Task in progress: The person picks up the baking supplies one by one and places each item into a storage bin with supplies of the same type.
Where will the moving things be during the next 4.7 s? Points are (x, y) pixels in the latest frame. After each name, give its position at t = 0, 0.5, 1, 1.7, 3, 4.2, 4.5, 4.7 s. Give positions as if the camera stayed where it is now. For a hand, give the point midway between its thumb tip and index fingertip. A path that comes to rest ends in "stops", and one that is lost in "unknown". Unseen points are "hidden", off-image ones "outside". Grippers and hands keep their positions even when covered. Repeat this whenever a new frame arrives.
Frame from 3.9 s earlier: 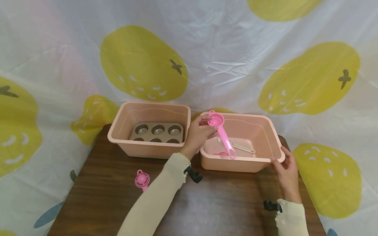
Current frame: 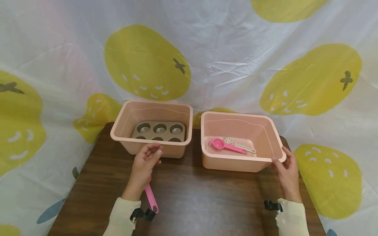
left hand: (164, 147) (152, 154) (144, 161) (143, 171) (150, 173) (150, 176) (149, 174) (148, 173)

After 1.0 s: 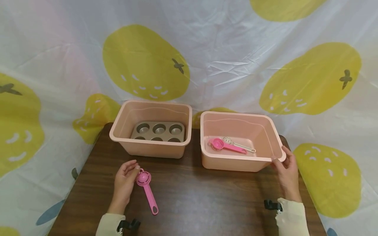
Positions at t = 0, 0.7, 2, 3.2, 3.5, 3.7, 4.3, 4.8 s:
pink plastic egg separator: (147, 189) (147, 189) (149, 192) (148, 195) (147, 194) (145, 193) (146, 185) (156, 178)
left hand: (144, 161) (143, 171) (150, 174) (150, 176) (149, 175) (148, 174) (151, 171) (156, 166)

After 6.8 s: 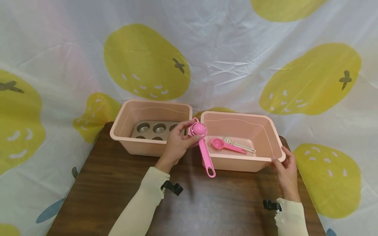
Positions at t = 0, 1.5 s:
pink plastic egg separator: (203, 145) (224, 141)
left hand: (200, 128) (223, 118)

